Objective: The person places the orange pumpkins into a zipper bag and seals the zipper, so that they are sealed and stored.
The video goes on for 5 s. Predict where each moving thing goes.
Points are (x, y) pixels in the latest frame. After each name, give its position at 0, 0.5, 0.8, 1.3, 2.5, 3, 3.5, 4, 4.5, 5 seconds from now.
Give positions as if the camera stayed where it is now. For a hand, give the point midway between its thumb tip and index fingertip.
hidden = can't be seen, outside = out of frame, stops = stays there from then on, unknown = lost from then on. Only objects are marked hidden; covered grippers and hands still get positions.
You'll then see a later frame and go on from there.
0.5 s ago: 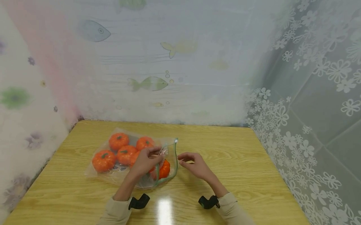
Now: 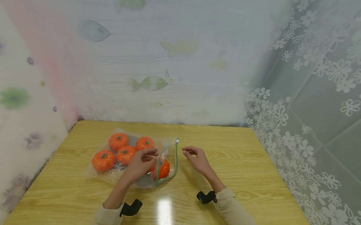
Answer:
small orange pumpkin: (161, 169) (161, 169) (161, 169) (161, 169) (157, 163) (155, 159) (157, 161) (157, 159) stops
clear zipper bag with green seal: (135, 159) (135, 159) (135, 159) (134, 159) (134, 153) (136, 146) (137, 149) (137, 148) (138, 149) (139, 152)
left hand: (157, 154) (154, 172) (152, 188) (150, 196) (149, 182) (141, 174) (149, 172) (148, 168) (150, 176) (156, 183)
right hand: (180, 151) (181, 144) (177, 140) (174, 139) (174, 137) (173, 138) (174, 140) (174, 140) (178, 138) (179, 136)

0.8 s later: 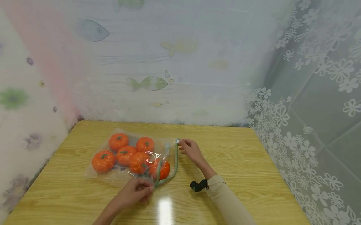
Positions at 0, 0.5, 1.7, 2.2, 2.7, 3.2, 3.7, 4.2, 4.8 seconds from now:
small orange pumpkin: (160, 169) (160, 169) (157, 163) (155, 159) (157, 162) (157, 159) (158, 156) stops
clear zipper bag with green seal: (135, 159) (134, 159) (134, 153) (135, 146) (137, 149) (137, 148) (138, 149) (139, 152) (139, 154)
left hand: (152, 188) (149, 196) (149, 183) (141, 174) (149, 172) (148, 169) (150, 177) (156, 184) (163, 187)

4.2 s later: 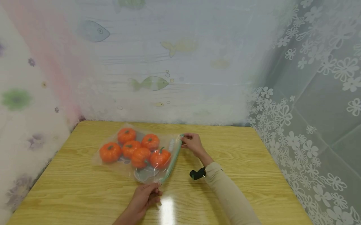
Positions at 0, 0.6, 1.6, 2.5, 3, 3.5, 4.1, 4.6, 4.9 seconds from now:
clear zipper bag with green seal: (140, 153) (140, 155) (142, 159) stops
left hand: (158, 185) (164, 188) (172, 193) (175, 189) (177, 191) (177, 189) (176, 187) stops

